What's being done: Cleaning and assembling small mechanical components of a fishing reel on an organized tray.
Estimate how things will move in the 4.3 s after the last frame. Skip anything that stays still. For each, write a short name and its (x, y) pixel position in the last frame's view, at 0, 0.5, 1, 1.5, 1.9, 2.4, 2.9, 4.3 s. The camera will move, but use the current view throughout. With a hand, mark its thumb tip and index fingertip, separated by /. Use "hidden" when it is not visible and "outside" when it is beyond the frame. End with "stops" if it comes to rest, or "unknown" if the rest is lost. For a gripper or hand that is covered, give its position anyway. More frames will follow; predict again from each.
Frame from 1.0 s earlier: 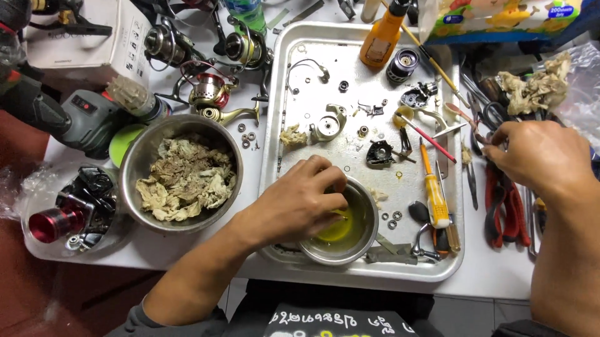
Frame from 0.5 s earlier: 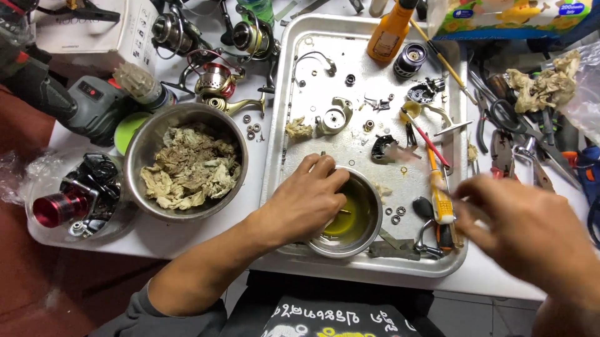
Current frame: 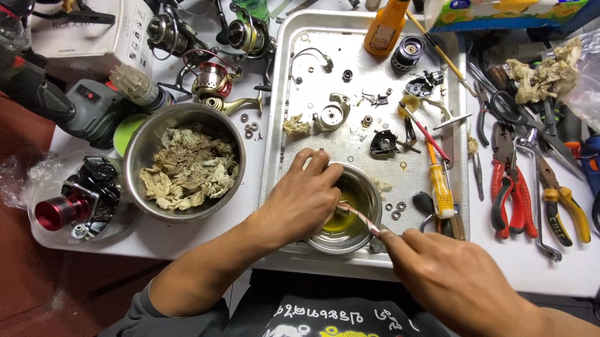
pink and white toothbrush: (372, 227) (372, 221) (371, 223) (374, 217) (376, 219) (372, 223) (374, 223) (388, 216)
left hand: (337, 208)/(323, 208) (339, 207)/(338, 196) (341, 211)/(328, 205) (337, 207)/(349, 194) (338, 211)/(333, 204) (334, 214)/(333, 205) (341, 211)/(339, 199) (331, 213)/(324, 204)
right hand: (398, 260)/(385, 236) (397, 256)/(380, 223) (398, 254)/(384, 231) (397, 251)/(386, 224) (403, 254)/(390, 231) (397, 258)/(380, 226) (401, 258)/(384, 224) (413, 251)/(397, 225)

